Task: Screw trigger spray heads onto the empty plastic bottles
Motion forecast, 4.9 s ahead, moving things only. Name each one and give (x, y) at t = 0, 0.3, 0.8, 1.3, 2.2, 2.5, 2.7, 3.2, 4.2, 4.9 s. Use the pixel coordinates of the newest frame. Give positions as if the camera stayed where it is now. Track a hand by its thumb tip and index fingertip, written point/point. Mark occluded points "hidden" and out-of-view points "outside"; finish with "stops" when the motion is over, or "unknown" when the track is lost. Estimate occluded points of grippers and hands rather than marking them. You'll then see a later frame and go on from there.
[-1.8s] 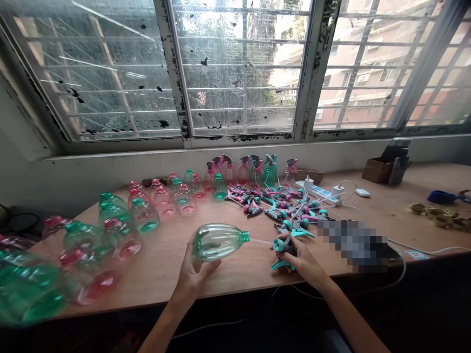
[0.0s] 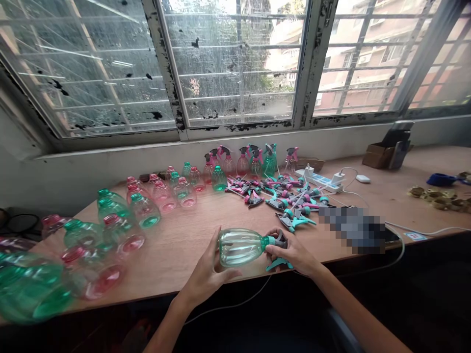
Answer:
green translucent plastic bottle: (241, 247) (242, 245) (235, 242) (230, 244) (229, 244) (228, 242) (228, 240) (228, 243) stops
teal and black trigger spray head: (278, 249) (278, 248) (271, 246) (268, 252) stops
left hand: (240, 269)/(222, 226) (237, 265)/(221, 224) (233, 257)/(215, 223) (228, 259)/(216, 226) (227, 263)/(209, 226) (225, 259)/(215, 228) (224, 256)/(209, 225) (224, 258)/(216, 227) (222, 257)/(204, 226) (222, 259)/(211, 226)
right hand: (265, 247)/(266, 239) (266, 245)/(266, 238) (259, 239)/(261, 237) (253, 242)/(255, 241) (253, 246)/(254, 245) (251, 245)/(252, 243) (252, 245)/(253, 240) (251, 247)/(252, 242) stops

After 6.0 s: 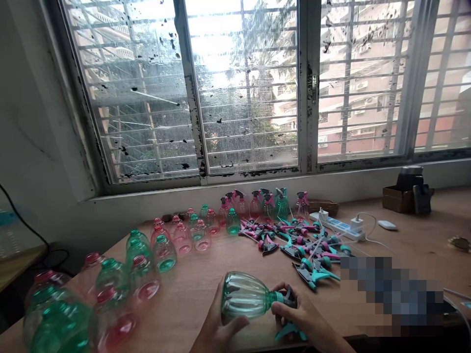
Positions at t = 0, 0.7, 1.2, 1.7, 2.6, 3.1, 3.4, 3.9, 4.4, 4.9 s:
left hand: (244, 317)/(230, 273) (246, 316)/(231, 273) (246, 317)/(228, 272) (244, 317)/(228, 272) (242, 315)/(229, 271) (245, 315)/(230, 272) (246, 314)/(230, 270) (247, 319)/(231, 274) (247, 321)/(230, 274) (250, 325)/(232, 274)
right hand: (272, 301)/(272, 296) (272, 297)/(273, 294) (272, 300)/(272, 295) (271, 299)/(272, 294) (271, 302)/(272, 299) (272, 298)/(274, 299) (271, 299)/(273, 299) (272, 296)/(273, 300) (273, 291)/(277, 303) (275, 284)/(280, 314)

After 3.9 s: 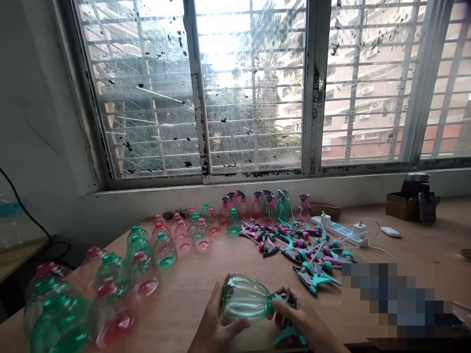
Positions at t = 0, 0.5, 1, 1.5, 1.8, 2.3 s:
green translucent plastic bottle: (247, 298) (249, 297) (251, 299) (248, 303) (251, 307) (251, 300)
left hand: (247, 320)/(232, 273) (246, 321)/(230, 273) (250, 326)/(232, 274) (250, 324)/(234, 275) (252, 334)/(237, 280) (250, 323)/(234, 272)
right hand: (272, 298)/(273, 302) (274, 293)/(277, 305) (275, 285)/(280, 316) (273, 309)/(275, 305) (274, 300)/(281, 311) (281, 293)/(278, 295)

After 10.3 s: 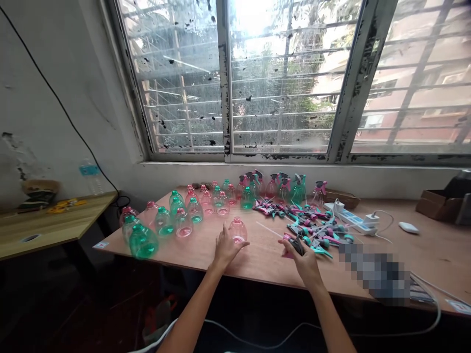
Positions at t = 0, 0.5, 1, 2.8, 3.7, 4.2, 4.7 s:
pink translucent plastic bottle: (237, 231) (240, 236) (241, 237) (257, 251) (251, 243) (247, 243) (246, 241)
pink and black trigger spray head: (293, 245) (296, 254) (298, 255) (283, 256) (278, 250) (274, 249) (271, 248)
left hand: (246, 240)/(231, 219) (243, 239)/(240, 227) (242, 240)/(240, 229) (238, 255)/(238, 231) (243, 247)/(242, 231) (238, 252)/(237, 229) (244, 249)/(238, 227)
right hand: (285, 240)/(283, 235) (286, 247)/(283, 251) (290, 248)/(288, 252) (272, 252)/(273, 251) (267, 246)/(270, 247) (262, 245)/(265, 245) (261, 245)/(263, 244)

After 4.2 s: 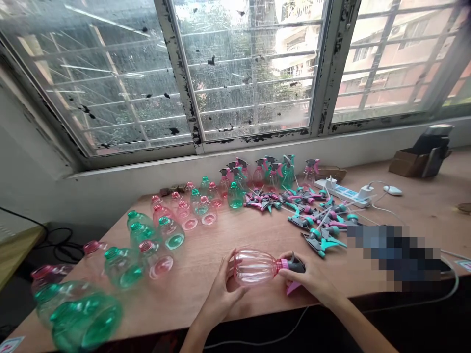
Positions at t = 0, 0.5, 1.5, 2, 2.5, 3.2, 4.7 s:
left hand: (249, 288)/(236, 250) (256, 283)/(236, 246) (257, 288)/(235, 250) (255, 290)/(227, 249) (257, 293)/(233, 249) stops

